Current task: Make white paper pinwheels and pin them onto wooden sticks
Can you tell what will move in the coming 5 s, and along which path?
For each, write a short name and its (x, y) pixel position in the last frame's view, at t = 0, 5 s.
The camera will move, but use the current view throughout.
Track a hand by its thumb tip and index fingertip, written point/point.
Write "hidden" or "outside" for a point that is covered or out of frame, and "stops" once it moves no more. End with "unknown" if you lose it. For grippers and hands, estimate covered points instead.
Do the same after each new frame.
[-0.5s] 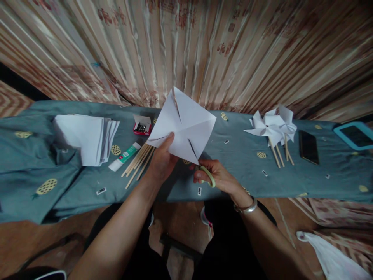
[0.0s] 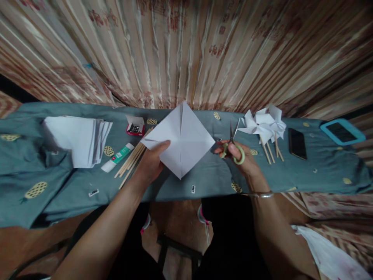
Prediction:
green-handled scissors: (232, 145) (198, 169)
left hand: (172, 141)/(171, 138) (171, 146)/(177, 147)
right hand: (226, 146)/(218, 146) (192, 181)/(192, 179)

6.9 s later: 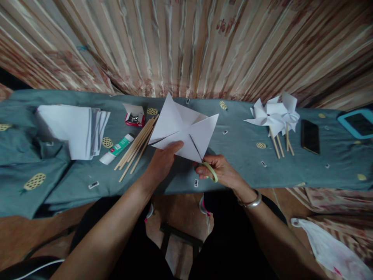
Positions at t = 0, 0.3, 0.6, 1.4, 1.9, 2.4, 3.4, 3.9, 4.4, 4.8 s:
white paper square with diagonal cuts: (184, 130) (184, 130) (184, 131) (193, 147) (190, 149) stops
green-handled scissors: (203, 163) (206, 164) (206, 165) (225, 152) (227, 149) stops
green and white glue stick: (118, 147) (118, 147) (118, 147) (118, 147) (118, 147) (118, 147) (164, 150) (224, 145) (216, 140) (216, 139)
white glue stick cap: (105, 159) (105, 159) (105, 159) (105, 159) (105, 159) hidden hidden hidden (156, 150) (154, 147)
left hand: (183, 142)/(185, 144) (184, 144)/(185, 145) (184, 145)/(187, 144) (191, 156)/(190, 148) (159, 165)/(161, 163) (133, 123)/(138, 124) (156, 162)/(159, 151) (187, 164)/(188, 153) (158, 152)/(163, 140) (194, 174)/(199, 160)
right hand: (195, 172)/(199, 173) (194, 174)/(198, 173) (194, 172)/(201, 175) (226, 155)/(233, 144) (217, 149)/(217, 143) (207, 153)/(204, 147) (189, 167)/(185, 155) (224, 136)/(212, 142) (213, 137)/(209, 138) (211, 137)/(209, 138)

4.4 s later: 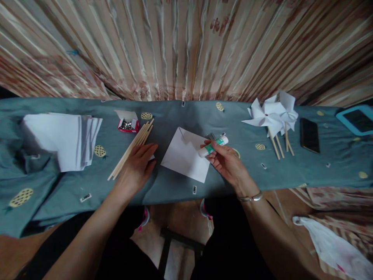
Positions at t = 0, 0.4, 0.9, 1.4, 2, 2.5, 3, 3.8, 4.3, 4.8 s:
green and white glue stick: (213, 145) (213, 144) (206, 146) (203, 145) (200, 145) (198, 147) (199, 150) (203, 150) (205, 148) (204, 146)
left hand: (154, 159)/(159, 146) (192, 181)/(197, 166) (196, 184)/(197, 166) stops
right hand: (210, 142)/(206, 143) (209, 142)/(206, 143) (201, 146)/(202, 145) (195, 147)/(198, 146) (192, 148)/(194, 146) (189, 152)/(191, 148) (190, 154)/(192, 151) (195, 154)/(197, 151) (196, 151)/(198, 150) (195, 149)/(197, 146)

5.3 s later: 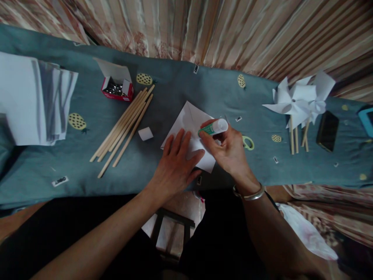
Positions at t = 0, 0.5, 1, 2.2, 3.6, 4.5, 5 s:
green and white glue stick: (213, 128) (246, 120) (241, 128) (201, 142) hidden (91, 129) (91, 129)
white glue stick cap: (146, 134) (146, 134) (145, 133) (166, 138) hidden (67, 145) (67, 145)
left hand: (200, 172)/(204, 153) (201, 172)/(203, 153) (151, 136)/(152, 121) (171, 145)/(169, 132) unknown
right hand: (201, 133)/(202, 129) (238, 120)/(235, 119) (254, 119)/(234, 121) (206, 151)/(205, 136) (225, 150)/(215, 144) (218, 169)/(208, 152) (209, 159)/(206, 155)

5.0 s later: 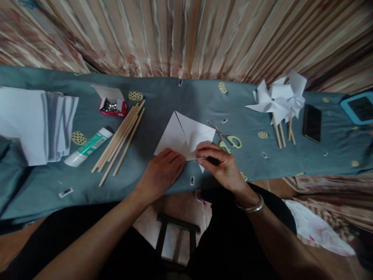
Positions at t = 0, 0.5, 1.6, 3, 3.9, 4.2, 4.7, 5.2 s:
white paper square with diagonal cuts: (185, 140) (182, 138) (180, 137) (182, 140) (176, 141) (176, 146) (174, 146) (171, 151)
left hand: (185, 163)/(184, 164) (185, 164)/(191, 160) (184, 161)/(188, 160) (183, 161)/(187, 160) (187, 166)/(190, 161) (185, 175)/(183, 168) (178, 172)/(179, 172) (176, 177)/(177, 180)
right hand: (199, 160)/(196, 157) (195, 155)/(194, 155) (198, 155)/(187, 147) (211, 139)/(205, 120) (204, 145)/(197, 133) (205, 155)/(196, 145) (203, 156)/(193, 149) (191, 163)/(188, 163)

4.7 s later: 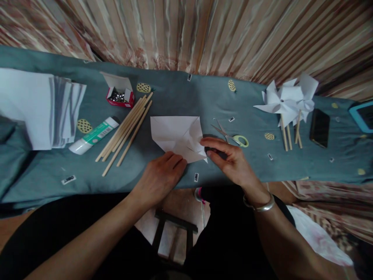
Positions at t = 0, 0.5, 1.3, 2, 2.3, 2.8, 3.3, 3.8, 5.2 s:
white paper square with diagonal cuts: (181, 139) (181, 143) (180, 143) (179, 143) (180, 142) (180, 143) (180, 142) (182, 142) (184, 152)
left hand: (182, 167)/(183, 168) (180, 172)/(180, 175) (180, 171)/(186, 165) (180, 170)/(187, 164) (180, 169)/(187, 165) (181, 170)/(186, 164) (180, 169)/(183, 170) (180, 171)/(183, 169) (182, 179)/(185, 175)
right hand: (209, 152)/(198, 144) (196, 159)/(193, 159) (191, 154)/(187, 156) (192, 157)/(182, 152) (193, 158)/(178, 150) (191, 159)/(178, 150) (185, 158)/(174, 150) (209, 135)/(202, 118) (212, 155)/(208, 149)

